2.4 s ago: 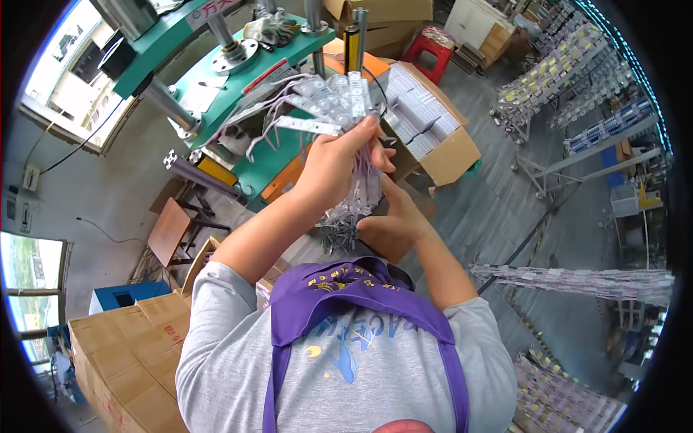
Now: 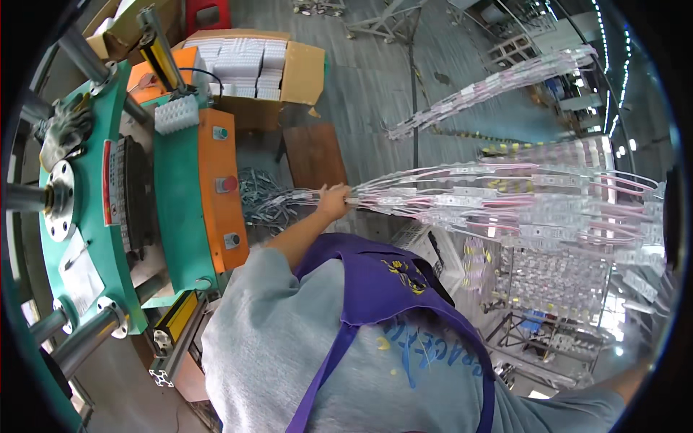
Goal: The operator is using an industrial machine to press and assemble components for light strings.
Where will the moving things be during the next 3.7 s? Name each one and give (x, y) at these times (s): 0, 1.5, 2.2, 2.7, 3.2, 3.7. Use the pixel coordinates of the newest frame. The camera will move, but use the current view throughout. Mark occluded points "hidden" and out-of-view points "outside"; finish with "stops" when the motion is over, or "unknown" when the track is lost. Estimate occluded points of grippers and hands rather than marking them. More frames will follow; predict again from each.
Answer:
bundle of white LED light strings with pink wires: (498, 204) (589, 224) (650, 178) (578, 95) (459, 50) (459, 50)

